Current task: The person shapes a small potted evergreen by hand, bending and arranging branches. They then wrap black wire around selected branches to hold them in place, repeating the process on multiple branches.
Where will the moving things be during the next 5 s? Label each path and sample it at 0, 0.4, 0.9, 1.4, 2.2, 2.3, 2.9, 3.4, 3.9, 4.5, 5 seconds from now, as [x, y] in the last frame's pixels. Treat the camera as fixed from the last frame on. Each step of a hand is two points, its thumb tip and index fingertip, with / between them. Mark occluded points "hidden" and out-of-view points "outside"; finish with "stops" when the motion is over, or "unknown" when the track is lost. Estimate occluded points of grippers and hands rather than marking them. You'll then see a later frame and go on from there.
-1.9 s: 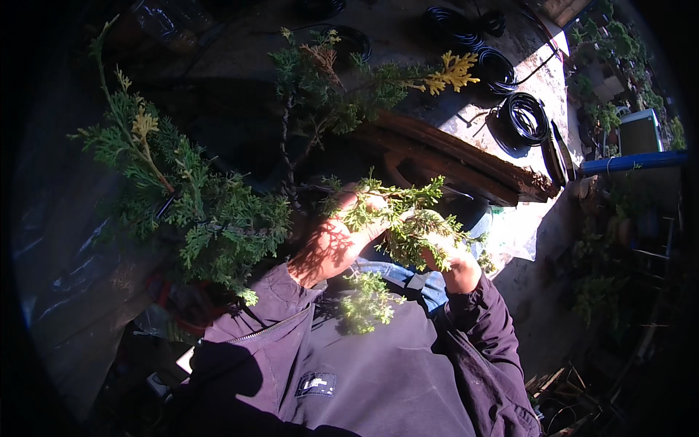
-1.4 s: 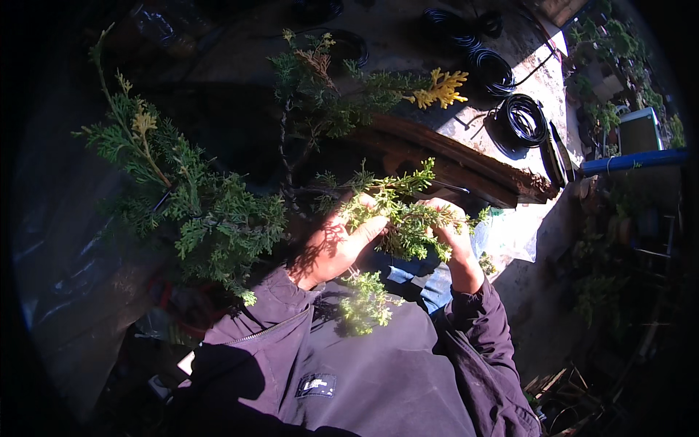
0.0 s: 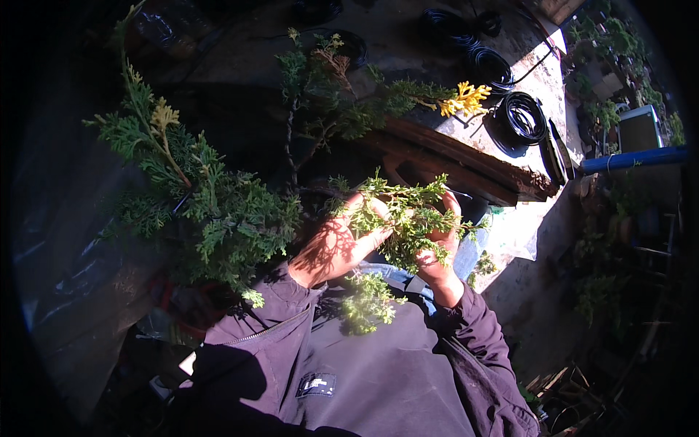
small potted evergreen tree: [288, 194] [287, 192] [286, 189] [291, 182] [298, 183] [297, 186] [284, 205] [288, 203] [297, 178] [293, 175] [293, 172]
short piece of black wire: [450, 197] [453, 195] [434, 198] [412, 209] [415, 224] [416, 223] [404, 242] hidden hidden [404, 247] [408, 256]
left hand: [381, 236]/[389, 221] [382, 234]/[383, 211] [388, 236]/[394, 207] [386, 229]/[399, 203] [387, 217]/[397, 201] [391, 229]/[397, 206] [378, 254]/[389, 231] [383, 249]/[390, 230] [391, 242]/[401, 216] [390, 242]/[400, 218] [383, 243]/[399, 220]
right hand: [411, 244]/[448, 183] [428, 198]/[451, 176] [459, 182]/[432, 180] [435, 220]/[429, 205] [434, 237]/[433, 220] [432, 237]/[430, 220] [423, 257]/[421, 243] [413, 276]/[409, 269] [435, 292]/[418, 272] [421, 288]/[418, 271] [426, 285]/[418, 269]

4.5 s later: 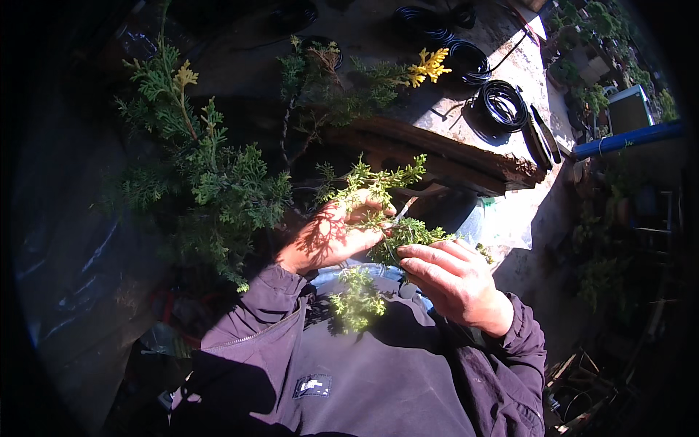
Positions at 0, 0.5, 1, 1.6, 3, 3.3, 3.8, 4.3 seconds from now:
left hand: [380, 237]/[388, 214] [373, 238]/[387, 215] [385, 235]/[385, 214] [374, 221]/[383, 198] [380, 223]/[389, 195] [378, 216]/[382, 193] [370, 226]/[385, 188] [386, 227]/[389, 204]
right hand: [414, 279]/[408, 262] [419, 276]/[408, 261] [407, 257]/[396, 245] [404, 234]/[398, 212] [406, 236]/[403, 224] [409, 233]/[403, 232] [403, 247]/[402, 239] [395, 234]/[393, 220]

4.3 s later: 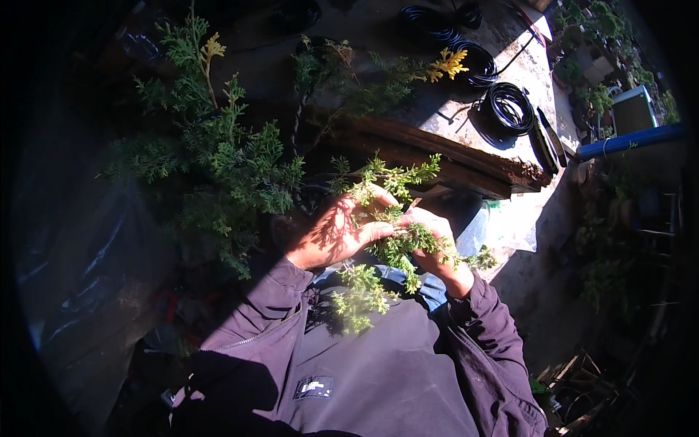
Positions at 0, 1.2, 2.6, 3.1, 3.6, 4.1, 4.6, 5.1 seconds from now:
small potted evergreen tree: [291, 177] [304, 170] [287, 161] [292, 161] [300, 161] [302, 167] [309, 163] [302, 162]
short piece of black wire: hidden [423, 205] hidden hidden hidden [420, 213] [422, 196] [419, 219]
left hand: [391, 231]/[394, 208] [406, 226]/[401, 220] [386, 217]/[392, 204] [393, 215]/[396, 201] [405, 218]/[408, 206] [407, 228]/[407, 216] [404, 224]/[416, 205] [404, 217]/[409, 207]
right hand: [399, 237]/[397, 223] [444, 213]/[435, 205] [419, 228]/[417, 190] [411, 220]/[407, 209] [417, 227]/[408, 228] [433, 222]/[434, 211] [426, 199]/[428, 191] [437, 248]/[429, 228]

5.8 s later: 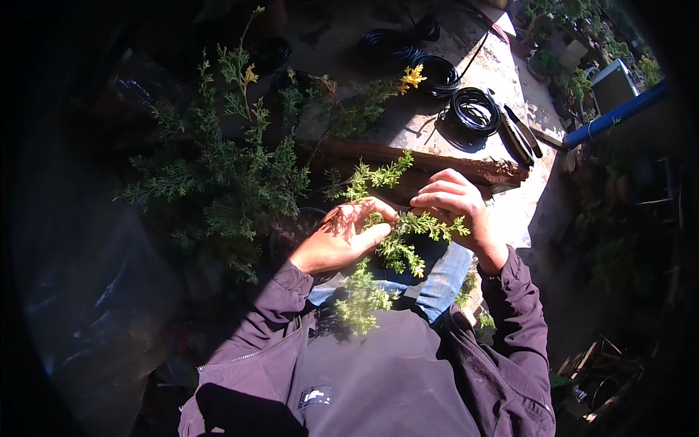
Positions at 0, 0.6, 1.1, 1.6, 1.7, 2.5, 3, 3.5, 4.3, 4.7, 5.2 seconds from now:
small potted evergreen tree: [291, 184] [301, 190] [313, 198] [309, 200] [308, 198] [305, 196] [312, 198] [312, 200] [317, 195] stops
short piece of black wire: [406, 209] [419, 207] [425, 209] [426, 208] [428, 208] [424, 214] stops
left hand: [390, 232]/[392, 220] [402, 223]/[401, 219] [405, 235]/[408, 224] [402, 229]/[405, 220] [401, 229]/[407, 221] [413, 230]/[415, 223] [403, 226]/[405, 215] [403, 239]/[411, 224] [398, 229]/[412, 210] [410, 229]/[411, 218] [412, 231]/[415, 219]
right hand: [423, 214]/[415, 202] [430, 204]/[424, 201] [429, 211]/[423, 201] [423, 223]/[429, 185] [425, 223]/[429, 189] [423, 232]/[424, 201] [423, 228]/[424, 202] [429, 219]/[423, 210] [425, 229]/[424, 218] [426, 231]/[425, 214] [421, 224]/[425, 205]

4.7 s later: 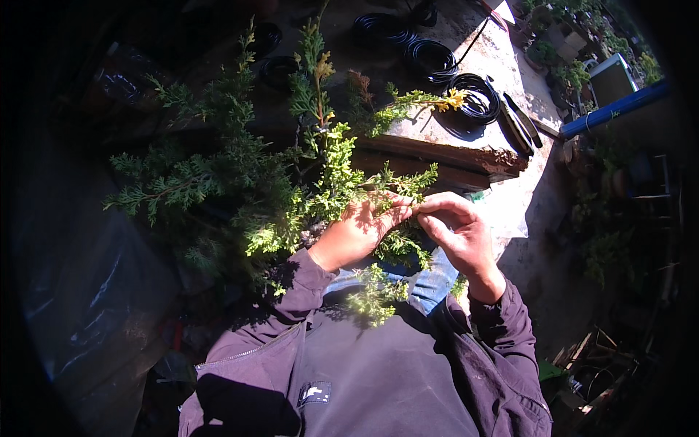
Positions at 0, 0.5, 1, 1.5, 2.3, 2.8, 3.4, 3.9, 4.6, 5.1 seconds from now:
short piece of black wire: [415, 208] [415, 205] [406, 205] [411, 218] [417, 236] [415, 231] hidden hidden [424, 199] [422, 204]
left hand: [405, 220]/[406, 209] [407, 222]/[411, 209] [398, 221]/[405, 210] [401, 212]/[407, 203] [404, 223]/[411, 204] [401, 224]/[407, 203] [411, 234]/[408, 214] [411, 225]/[418, 203] [415, 217]/[413, 211] [415, 229]/[419, 220]
right hand: [422, 222]/[421, 205] [417, 215]/[421, 195] [415, 219]/[416, 207] [417, 242]/[414, 244] [410, 244]/[415, 230] [420, 241]/[418, 232] [414, 213]/[409, 204] [451, 185]/[435, 176] [434, 222]/[430, 199] [429, 210]/[430, 200]

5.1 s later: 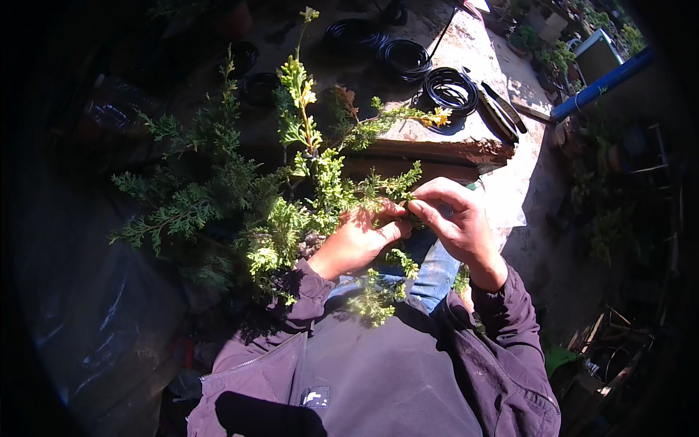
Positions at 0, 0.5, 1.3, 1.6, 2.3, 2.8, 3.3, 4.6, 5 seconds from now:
small potted evergreen tree: [307, 197] [298, 194] [311, 198] [308, 200] [293, 192] [298, 194] [289, 191] [296, 208] [293, 204]
short piece of black wire: [407, 203] [407, 206] [405, 214] [403, 224] [405, 221] [401, 227] hidden [412, 205] [434, 189]
left hand: [404, 229]/[408, 219] [402, 217]/[402, 215] [401, 226]/[407, 218] [397, 222]/[403, 210] [395, 223]/[401, 214] [400, 215]/[400, 220] [394, 206]/[394, 218] [411, 234]/[406, 226] [411, 231]/[408, 220]
right hand: [415, 208]/[415, 198] [418, 216]/[416, 202] [416, 218]/[415, 207] [415, 250]/[411, 251] [413, 240]/[428, 237] [409, 238]/[425, 231] [403, 218]/[405, 201] [411, 217]/[424, 206] [444, 195]/[439, 175]

